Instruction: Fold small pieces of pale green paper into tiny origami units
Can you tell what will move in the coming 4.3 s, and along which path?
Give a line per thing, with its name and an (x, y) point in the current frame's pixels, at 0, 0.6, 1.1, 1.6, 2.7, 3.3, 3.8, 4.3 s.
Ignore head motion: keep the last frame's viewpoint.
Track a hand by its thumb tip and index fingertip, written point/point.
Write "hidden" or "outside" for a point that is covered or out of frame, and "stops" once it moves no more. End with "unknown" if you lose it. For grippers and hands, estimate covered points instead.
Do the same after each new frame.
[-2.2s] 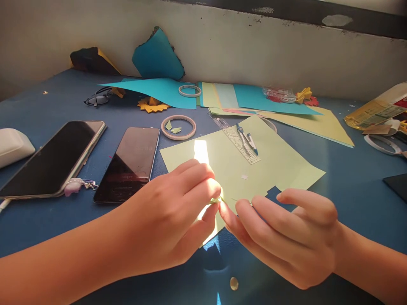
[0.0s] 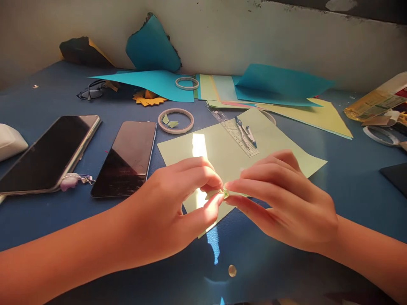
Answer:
small folded pale green paper piece: (223, 193) (221, 195) (225, 199) (222, 212) (220, 203) (217, 193) (215, 190) (215, 178)
left hand: (213, 194)/(219, 198) (208, 195)/(231, 198) (212, 198)/(219, 206) (215, 195)/(217, 215) (212, 206)/(200, 232) (205, 205)/(209, 203) (208, 196)/(202, 201) (203, 188)/(195, 207)
right hand: (231, 196)/(228, 189) (230, 194)/(230, 196) (229, 199)/(230, 197) (241, 224)/(236, 223) (250, 220)/(241, 221) (229, 196)/(223, 196) (227, 197)/(218, 189) (223, 191)/(218, 186)

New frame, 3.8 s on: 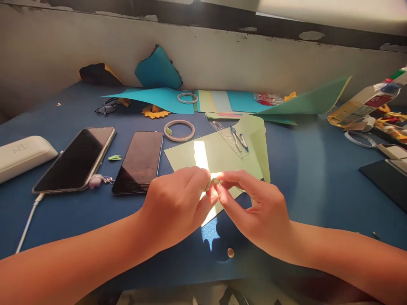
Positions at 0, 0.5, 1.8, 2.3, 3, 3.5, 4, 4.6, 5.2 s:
small folded pale green paper piece: (214, 182) (213, 172) (217, 175) (222, 179) (219, 177) (222, 180) (221, 180) (220, 180) (209, 187)
left hand: (209, 187)/(204, 192) (205, 181)/(199, 196) (219, 186)/(207, 202) (228, 197)/(207, 202) (216, 187)/(217, 198) (215, 179)/(211, 204) (212, 193)/(207, 208) (208, 186)/(204, 206) (178, 150)/(174, 160)
right hand: (223, 188)/(216, 181) (220, 183)/(216, 179) (225, 181)/(220, 187) (229, 183)/(227, 190) (230, 184)/(228, 191) (235, 191)/(235, 200) (232, 188)/(231, 196) (229, 190)/(227, 195) (218, 188)/(229, 200)

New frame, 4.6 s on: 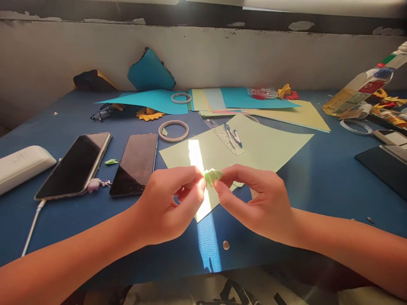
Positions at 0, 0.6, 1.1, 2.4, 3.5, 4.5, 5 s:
small folded pale green paper piece: (212, 176) (204, 184) stops
left hand: (198, 183)/(195, 202) (171, 150)/(168, 161) (178, 139)/(177, 131) (180, 142)/(178, 136) (173, 143)/(174, 154) (197, 167)/(193, 183) (198, 164)/(196, 181)
right hand: (219, 185)/(217, 190) (212, 185)/(223, 195) (207, 141)/(205, 148) (181, 147)/(181, 138) (199, 149)/(192, 155) (203, 173)/(204, 170) (203, 173)/(203, 169)

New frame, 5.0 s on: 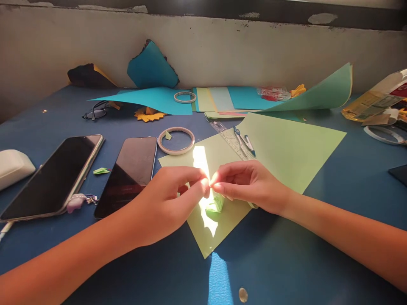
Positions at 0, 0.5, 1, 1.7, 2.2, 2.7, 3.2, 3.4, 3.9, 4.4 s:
small folded pale green paper piece: (214, 203) (214, 203) (214, 203) (214, 203) (214, 203) (214, 203) (214, 203) (217, 198) (216, 189) (225, 200)
left hand: (207, 182)/(205, 204) (207, 179)/(203, 203) (203, 187)/(196, 202) (209, 184)/(218, 184) (207, 175)/(209, 178) (205, 177)/(208, 181) (211, 200)/(216, 194) (211, 205)/(219, 205) (209, 198)/(217, 197) (217, 196)/(223, 198)
right hand: (215, 194)/(214, 189) (215, 195)/(216, 189) (219, 190)/(221, 187) (228, 180)/(225, 186) (229, 172)/(216, 176) (212, 184)/(213, 180) (229, 172)/(221, 164) (240, 188)/(226, 167) (237, 197)/(224, 178) (238, 200)/(232, 183)

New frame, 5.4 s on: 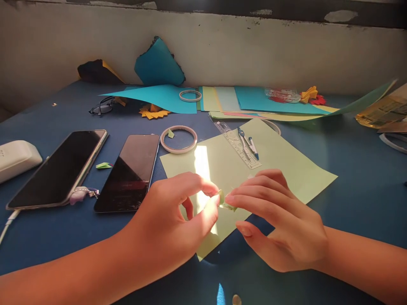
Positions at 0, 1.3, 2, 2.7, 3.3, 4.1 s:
left hand: (209, 204)/(218, 200) (216, 199)/(229, 198) (215, 195)/(227, 196) (218, 204)/(234, 206) (209, 205)/(233, 210) (217, 209)/(223, 211)
right hand: (242, 218)/(229, 206) (235, 220)/(228, 196) (244, 198)/(233, 188) (235, 200)/(233, 192) (234, 205)/(231, 199) (234, 221)/(236, 217)

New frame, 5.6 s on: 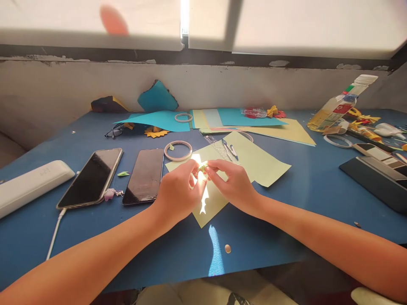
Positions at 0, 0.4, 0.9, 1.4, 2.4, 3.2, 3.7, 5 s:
left hand: (198, 176)/(198, 178) (200, 178)/(199, 179) (205, 172)/(204, 181) (199, 174)/(198, 174) (203, 177)/(201, 180) (204, 176)/(208, 171) (209, 174)/(210, 172) (202, 175)/(205, 181)
right hand: (209, 170)/(203, 169) (211, 169)/(204, 170) (212, 169)/(205, 169) (210, 171)/(204, 173) (213, 174)/(208, 176) (213, 172)/(209, 180) (214, 175)/(209, 181) (213, 180)/(207, 184)

